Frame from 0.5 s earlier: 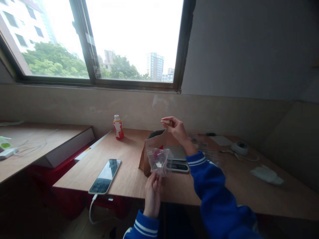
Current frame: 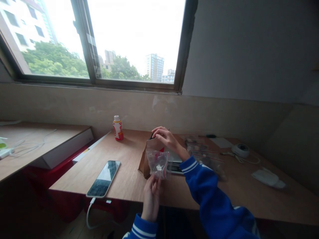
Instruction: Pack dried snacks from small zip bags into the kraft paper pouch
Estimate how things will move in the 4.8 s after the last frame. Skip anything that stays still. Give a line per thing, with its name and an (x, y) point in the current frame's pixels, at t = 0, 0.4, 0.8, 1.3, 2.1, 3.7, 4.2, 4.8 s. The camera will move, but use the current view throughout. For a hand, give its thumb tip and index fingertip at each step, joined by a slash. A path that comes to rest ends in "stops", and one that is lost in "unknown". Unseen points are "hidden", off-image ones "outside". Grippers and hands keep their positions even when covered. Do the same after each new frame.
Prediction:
kraft paper pouch: (151, 150) (151, 150) (151, 150) (151, 150) (154, 154) (157, 152) (158, 148) (158, 148)
clear zip bag with red seal: (158, 163) (153, 163) (160, 162) (173, 161) (125, 182) (135, 172) stops
clear zip bag with red seal: (211, 168) (211, 168) (211, 168) (211, 168) (211, 168) (207, 168) (184, 169) (177, 184)
left hand: (154, 177)/(155, 174) (153, 176)/(154, 174) (160, 175)/(157, 172) (158, 180)/(160, 174) (116, 184)/(118, 180) (155, 182)/(164, 182) (184, 184)/(185, 179) (174, 180)/(177, 187)
right hand: (155, 136)/(153, 138) (162, 134)/(156, 132) (168, 153)/(166, 152) (174, 149)/(172, 147) (159, 156)/(163, 141) (212, 161)/(211, 161) (189, 163)/(186, 167) (174, 183)/(179, 187)

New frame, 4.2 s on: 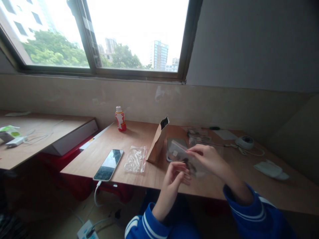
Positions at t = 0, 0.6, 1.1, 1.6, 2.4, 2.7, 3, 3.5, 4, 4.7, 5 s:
clear zip bag with red seal: (184, 158) (176, 171) (181, 162) (173, 163) (165, 164) (167, 164) (168, 164) (166, 163) (164, 161) (161, 159) (161, 160)
handful of brown dried snacks: hidden hidden hidden hidden hidden hidden hidden hidden (170, 162) (169, 144) (168, 145)
left hand: (183, 171)/(185, 167) (174, 168)/(177, 174) (176, 173)/(176, 186) (167, 169)/(167, 160) (166, 168)/(169, 164) (162, 166)/(168, 162) (160, 164)/(163, 159) (162, 164)/(163, 158) (162, 164)/(160, 156) (158, 164)/(159, 155) (159, 165)/(158, 155)
right hand: (189, 152)/(186, 156) (173, 170)/(178, 174) (185, 145)/(189, 149) (179, 148)/(178, 146) (165, 169)/(159, 158) (164, 167)/(159, 163) (166, 168)/(162, 162) (166, 170)/(161, 155) (163, 164)/(162, 157) (169, 146)/(171, 140) (167, 147)/(169, 142)

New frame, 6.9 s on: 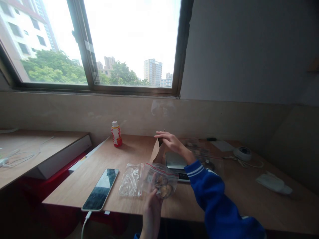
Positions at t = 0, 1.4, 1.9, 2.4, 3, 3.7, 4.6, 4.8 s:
clear zip bag with red seal: (159, 181) (159, 177) (159, 176) (157, 177) (156, 175) (153, 177) (166, 173) (168, 177)
thin dried snack piece: hidden hidden hidden (165, 170) (164, 165) (162, 138) hidden hidden
left hand: (155, 187)/(154, 173) (160, 187)/(162, 182) (158, 186)/(156, 176) (157, 186)/(158, 179) (157, 187)/(156, 177) (152, 186)/(153, 180) (159, 188)/(156, 178) (159, 187)/(156, 181)
right hand: (164, 140)/(154, 137) (166, 190)/(158, 176) (166, 186)/(161, 178) (166, 180)/(162, 174) (168, 169)/(166, 164) (165, 139)/(163, 139) (164, 177)/(162, 178) (164, 184)/(160, 178)

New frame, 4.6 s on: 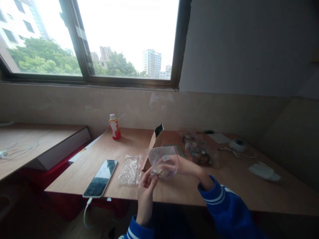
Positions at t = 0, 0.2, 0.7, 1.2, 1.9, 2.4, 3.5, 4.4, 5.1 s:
clear zip bag with red seal: (163, 163) (164, 166) (161, 165) (161, 163) (152, 167) (150, 167) (154, 163) (159, 161) (159, 175)
tan and dark dried snack pieces: hidden hidden (162, 171) (161, 164) (170, 134) (159, 131) hidden hidden hidden
left hand: (156, 176)/(153, 167) (156, 175)/(153, 170) (155, 175)/(154, 173) (156, 174)/(155, 169) (155, 176)/(153, 171) (153, 175)/(151, 170) (158, 174)/(154, 167) (162, 177)/(159, 167) (150, 170)/(150, 169)
right hand: (161, 166)/(159, 167) (160, 172)/(157, 167) (160, 173)/(157, 163) (158, 171)/(156, 160) (168, 138)/(167, 133) (163, 131)/(157, 130) (164, 170)/(162, 169) (164, 164)/(163, 153) (163, 172)/(165, 170)

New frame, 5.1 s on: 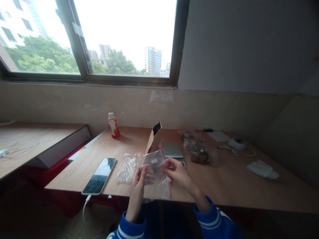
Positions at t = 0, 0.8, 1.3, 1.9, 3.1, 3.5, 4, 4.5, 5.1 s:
clear zip bag with red seal: (155, 173) (128, 166) stops
clear zip bag of dark snacks: (202, 156) (199, 155) (209, 160) (168, 178) (185, 173) (188, 174) (174, 182) (173, 185) (170, 188)
left hand: (147, 169)/(148, 167) (121, 154)/(122, 156) unknown
right hand: (160, 170)/(163, 168) (205, 148)/(205, 145) (216, 158)/(216, 159) (176, 177)/(177, 183) (198, 165)/(200, 170) (200, 165)/(201, 168) (185, 173)/(185, 167) (169, 185)/(165, 166) (169, 180)/(165, 171)

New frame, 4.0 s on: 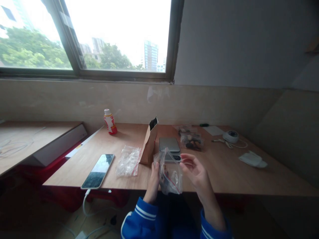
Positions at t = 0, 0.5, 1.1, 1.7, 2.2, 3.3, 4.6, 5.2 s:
clear zip bag of dark snacks: (169, 173) (169, 175) (166, 178) (164, 176) (158, 169) (155, 166) (155, 160) (151, 159)
brown dried snack slices: hidden hidden hidden (167, 169) (170, 159) (154, 124) hidden hidden
left hand: (157, 163)/(160, 158) (156, 162)/(159, 158) (157, 164)/(160, 162) (156, 163)/(162, 163) (151, 163)/(157, 162) (148, 162)/(152, 160) (155, 165)/(155, 157) (154, 164)/(154, 157)
right hand: (180, 164)/(181, 159) (165, 176)/(162, 159) (165, 172)/(161, 164) (163, 173)/(160, 169) (168, 161)/(170, 155) (159, 127)/(151, 127) (158, 161)/(156, 155) (157, 162)/(157, 156)

